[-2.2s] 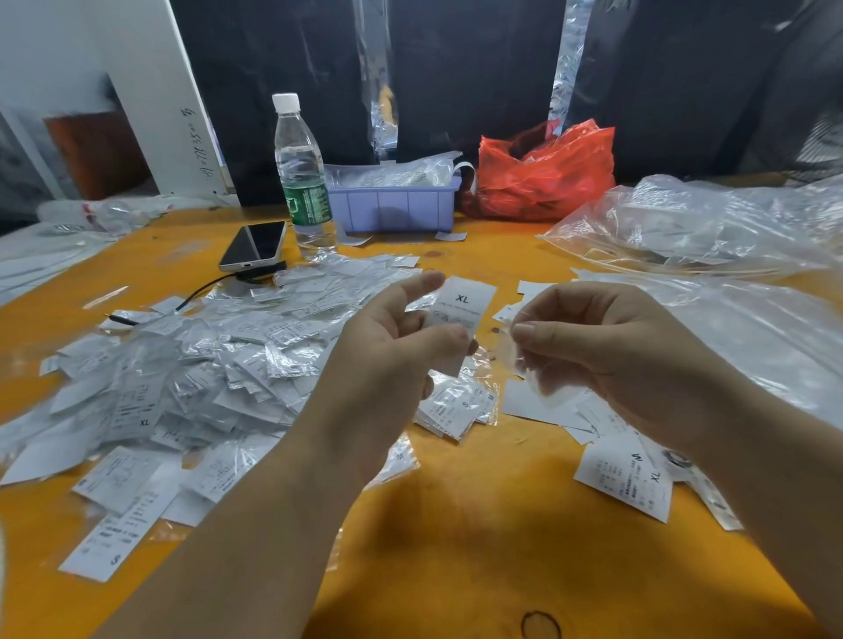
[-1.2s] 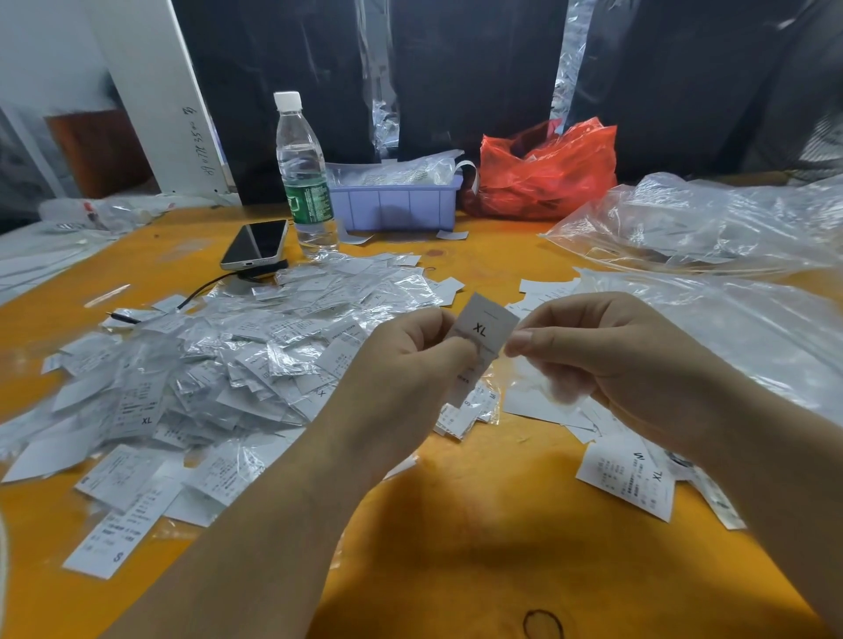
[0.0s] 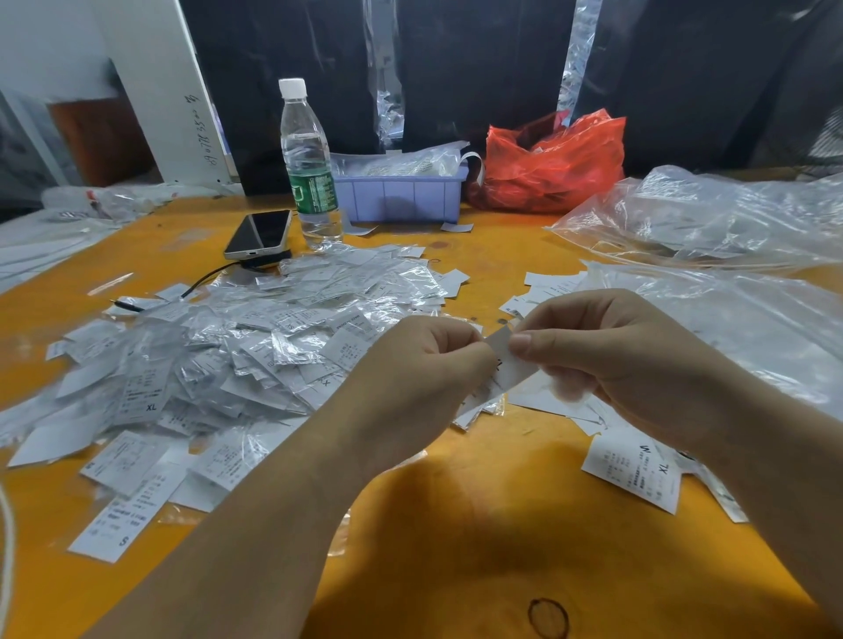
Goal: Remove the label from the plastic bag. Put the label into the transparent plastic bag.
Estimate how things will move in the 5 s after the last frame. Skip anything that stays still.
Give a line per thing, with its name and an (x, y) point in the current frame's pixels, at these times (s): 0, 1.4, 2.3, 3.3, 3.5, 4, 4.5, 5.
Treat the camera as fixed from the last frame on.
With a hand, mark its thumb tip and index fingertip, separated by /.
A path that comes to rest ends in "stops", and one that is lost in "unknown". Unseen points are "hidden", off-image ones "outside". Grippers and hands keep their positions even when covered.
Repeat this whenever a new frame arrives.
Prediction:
white XL size label: (501, 365) (506, 370) (539, 380) (456, 329) stops
small clear plastic bag: (532, 369) (517, 373) (536, 379) (459, 331) stops
white S size label: (537, 395) (537, 395) (537, 395) (537, 395) (542, 395) (518, 363) (711, 486) (752, 493)
left hand: (496, 351)/(479, 383) (496, 316)/(493, 330) (500, 338)/(525, 316) (430, 350)/(431, 319) (452, 352)/(461, 344) (501, 346)/(514, 328) (609, 435)/(636, 430) (611, 439)/(651, 427)
right hand: (514, 349)/(498, 360) (508, 364)/(493, 367) (509, 349)/(490, 326) (531, 393)/(552, 391) (518, 389)/(535, 385) (536, 364)/(521, 354) (799, 454)/(751, 423) (789, 467)/(752, 436)

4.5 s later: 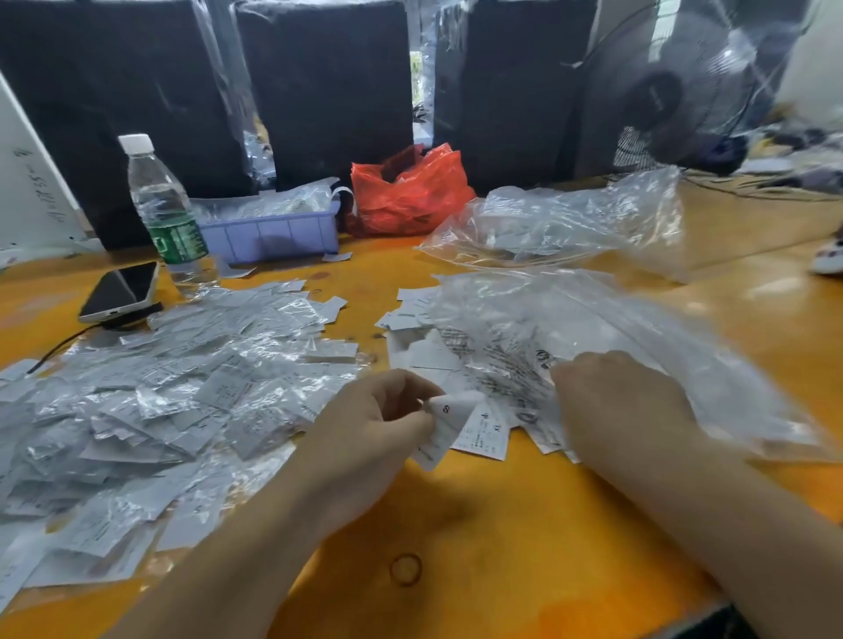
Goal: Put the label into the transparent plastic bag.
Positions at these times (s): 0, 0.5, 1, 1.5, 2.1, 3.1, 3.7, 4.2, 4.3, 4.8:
white S size label: (445, 424) (467, 426) (380, 374) (356, 387) (347, 379) (345, 376) (346, 394) (357, 394) (356, 393) (329, 342)
small clear plastic bag: hidden (532, 392) (455, 367) (380, 380) (371, 359) (373, 363) (383, 369) (381, 364) (376, 360) (384, 374)
left hand: (439, 412)/(457, 403) (447, 415)/(470, 399) (366, 377)/(397, 363) (355, 330)/(373, 376) (354, 341)/(361, 366) (350, 341)/(355, 361) (362, 340)/(365, 376) (367, 363)/(369, 380) (366, 360)/(368, 377) (327, 349)/(316, 309)
right hand: (582, 395)/(555, 380) (576, 406)/(550, 389) (441, 338)/(430, 334) (360, 343)/(343, 334) (367, 350)/(363, 356) (367, 358)/(360, 363) (357, 361)/(364, 370) (364, 345)/(355, 341) (365, 352)/(358, 360) (359, 365)/(361, 371)

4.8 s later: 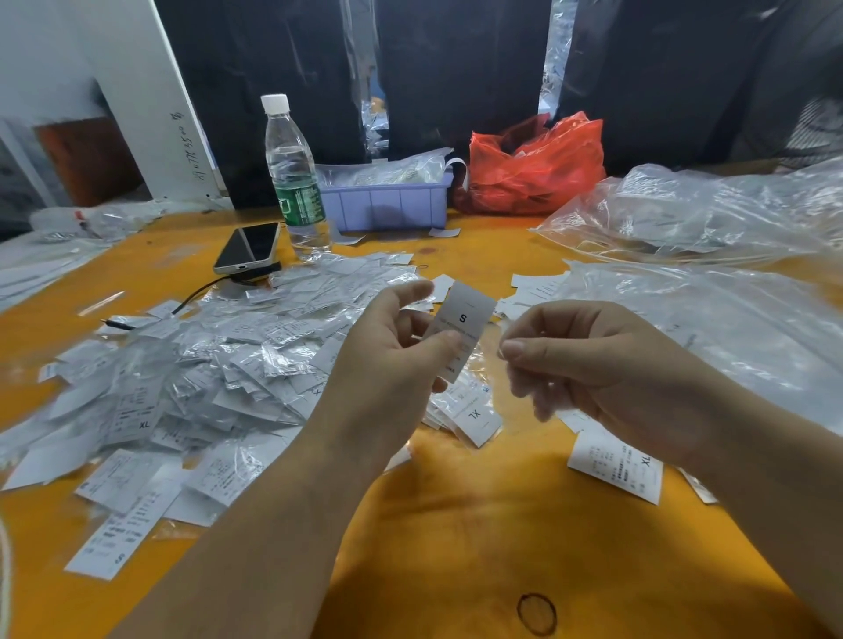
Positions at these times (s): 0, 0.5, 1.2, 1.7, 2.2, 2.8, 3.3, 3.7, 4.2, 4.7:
white S size label: (458, 327) (464, 340) (475, 351) (447, 328) (460, 341) (468, 356) (461, 348) (463, 348) (474, 370) (490, 390)
left hand: (456, 334)/(448, 287) (439, 336)/(449, 355) (464, 347)/(472, 361) (464, 329)/(476, 337) (477, 354)/(485, 361) (512, 371)/(496, 365) (489, 350)/(493, 355) (495, 352)/(495, 354) (520, 364)/(506, 370) (495, 354)/(495, 368)
right hand: (503, 361)/(500, 367) (499, 365)/(501, 378) (495, 373)/(501, 387) (492, 374)/(514, 391) (514, 387)/(508, 401) (502, 392)/(510, 402) (512, 383)/(510, 397) (515, 382)/(516, 397) (499, 395)/(507, 394) (495, 391)/(510, 404)

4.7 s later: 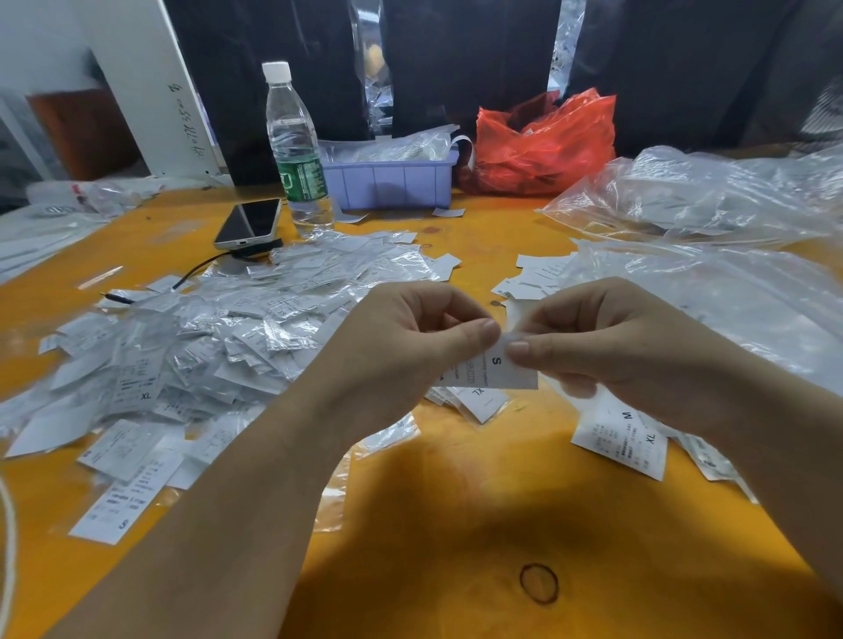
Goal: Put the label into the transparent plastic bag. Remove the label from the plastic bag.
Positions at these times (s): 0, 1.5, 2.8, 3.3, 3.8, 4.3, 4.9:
white S size label: (493, 365) (533, 344) (449, 311) stops
small clear plastic bag: (533, 360) (533, 346) (452, 312) stops
white L size label: hidden hidden hidden (543, 354) (526, 327) (577, 381) (623, 439)
left hand: (498, 327)/(498, 341) (476, 326)/(507, 318) (460, 344)/(457, 339) (495, 364)/(500, 352) (528, 335)/(512, 355) (550, 346)/(516, 398) (634, 409)/(572, 432)
right hand: (498, 363)/(513, 377) (506, 324)/(498, 342) (572, 348)/(538, 328) (528, 332)/(521, 329) (545, 309)/(510, 297) (709, 362)/(650, 341) (737, 412)/(699, 385)

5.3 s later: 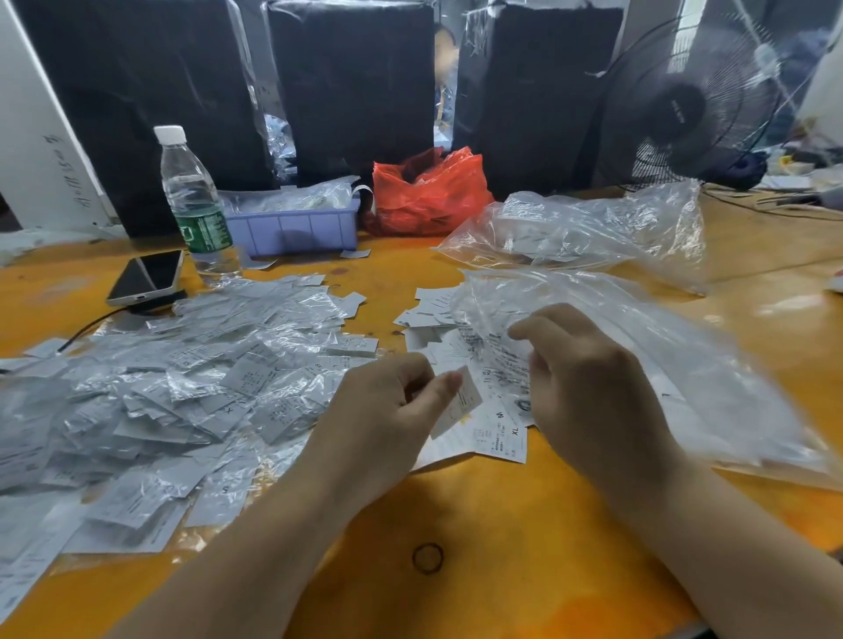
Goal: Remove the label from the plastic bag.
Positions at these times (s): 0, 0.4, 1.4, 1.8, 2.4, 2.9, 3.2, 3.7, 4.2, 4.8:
white L size label: (454, 401) (390, 330) hidden hidden hidden hidden hidden hidden hidden hidden
small clear plastic bag: (522, 362) (443, 349) (395, 361) (415, 362) (402, 358) (412, 364) (403, 365) stops
left hand: (455, 369)/(423, 414) (382, 337)/(383, 358) (391, 350)/(394, 370) (377, 340)/(377, 362) (381, 328)/(386, 357) (368, 338)/(373, 352) (370, 340)/(376, 353) (380, 346)/(387, 357) (361, 326)/(356, 334) (371, 354)/(372, 366)
right hand: (549, 366)/(518, 339) (440, 322)/(447, 283) (400, 348)/(392, 325) (441, 369)/(405, 347) (388, 345)/(391, 359) (399, 345)/(402, 351) (385, 351)/(383, 358) (384, 364)/(385, 375) (379, 373)/(370, 382) (385, 372)/(387, 388)

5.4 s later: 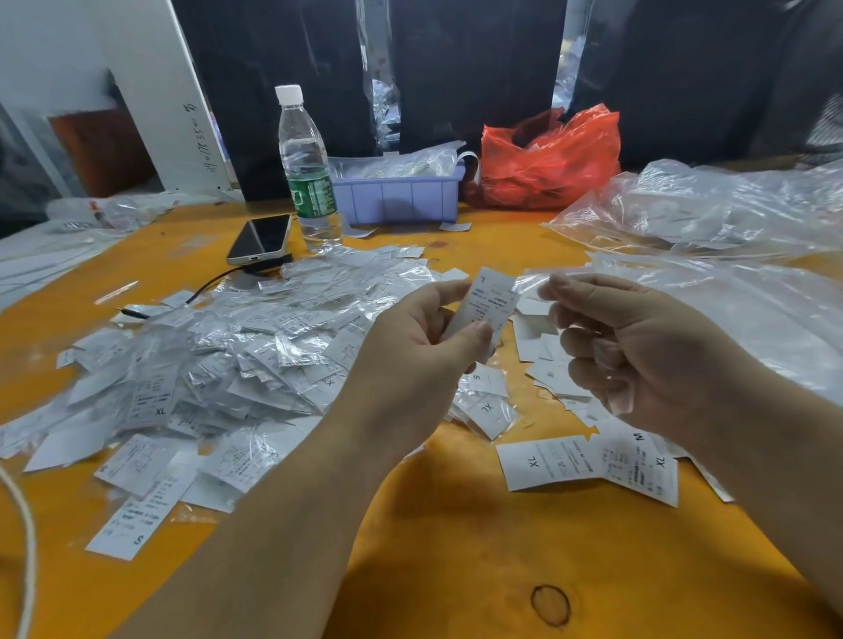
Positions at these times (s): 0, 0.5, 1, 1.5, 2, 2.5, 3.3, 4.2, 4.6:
white L size label: (481, 312) (517, 344) (514, 348) (493, 334) (523, 312) (538, 296) (538, 313) (455, 329) (455, 329)
small clear plastic bag: (547, 296) (542, 318) (537, 322) (524, 302) (540, 286) (538, 293) (538, 312) (458, 331) (458, 331)
white XL size label: (547, 462) (547, 462) (547, 462) (547, 462) (547, 462) (547, 462) (547, 462) (538, 454) (530, 417)
left hand: (486, 325)/(482, 281) (501, 355)/(511, 374) (493, 352)/(495, 389) (483, 340)/(496, 371) (489, 336)/(503, 352) (501, 328)/(503, 342) (495, 319)/(495, 324) (425, 325)/(430, 313) (479, 353)/(482, 366)
right hand: (548, 285)/(540, 298) (539, 286)/(534, 309) (527, 297)/(538, 316) (519, 327)/(517, 326) (532, 308)/(521, 320) (512, 331)/(493, 333) (498, 348)/(491, 357) (518, 463)/(502, 433) (509, 392)/(518, 394)

